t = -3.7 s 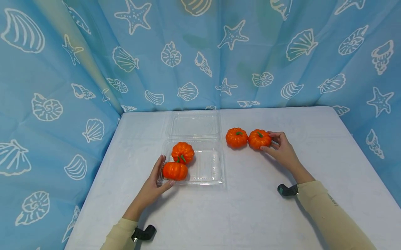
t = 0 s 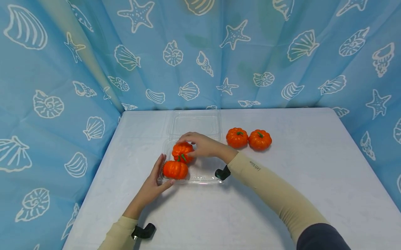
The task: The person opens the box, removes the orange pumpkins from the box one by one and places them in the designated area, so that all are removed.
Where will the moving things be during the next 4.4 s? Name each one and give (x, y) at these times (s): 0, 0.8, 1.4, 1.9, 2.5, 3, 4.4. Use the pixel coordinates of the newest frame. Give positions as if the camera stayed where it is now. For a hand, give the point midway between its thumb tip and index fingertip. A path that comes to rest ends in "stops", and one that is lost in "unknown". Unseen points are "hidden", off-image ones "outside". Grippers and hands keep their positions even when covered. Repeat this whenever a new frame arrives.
small orange pumpkin: (183, 152) (183, 153) (191, 155) (198, 160) (199, 160) (204, 155) (237, 152)
right hand: (186, 149) (186, 153) (194, 153) (201, 157) (202, 158) (208, 153) (241, 149)

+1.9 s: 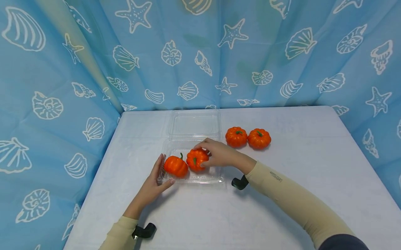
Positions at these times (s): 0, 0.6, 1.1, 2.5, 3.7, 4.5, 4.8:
small orange pumpkin: (197, 160) (199, 160) (203, 154) (236, 151) (236, 156) stops
right hand: (201, 157) (201, 157) (207, 152) (240, 148) (242, 154) (241, 148) (234, 144)

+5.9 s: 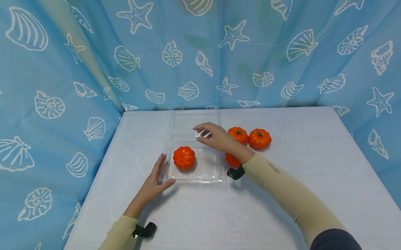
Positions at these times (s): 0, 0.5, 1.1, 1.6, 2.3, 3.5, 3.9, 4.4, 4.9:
small orange pumpkin: (184, 158) (184, 158) (184, 158) (184, 156) (187, 159) (191, 161) (194, 161) (195, 158) (202, 153)
right hand: (199, 135) (188, 140) (185, 149) (187, 151) (188, 155) (193, 158) (196, 158) (198, 156) (206, 152)

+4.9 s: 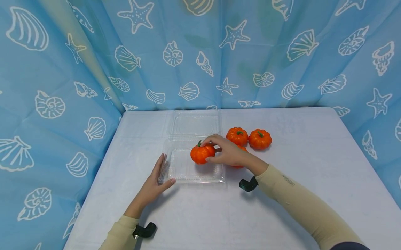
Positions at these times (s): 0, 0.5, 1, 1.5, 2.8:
small orange pumpkin: (202, 153) (218, 148) (232, 147) (250, 148) (261, 158)
right hand: (207, 152) (222, 147) (237, 146) (255, 147) (264, 161)

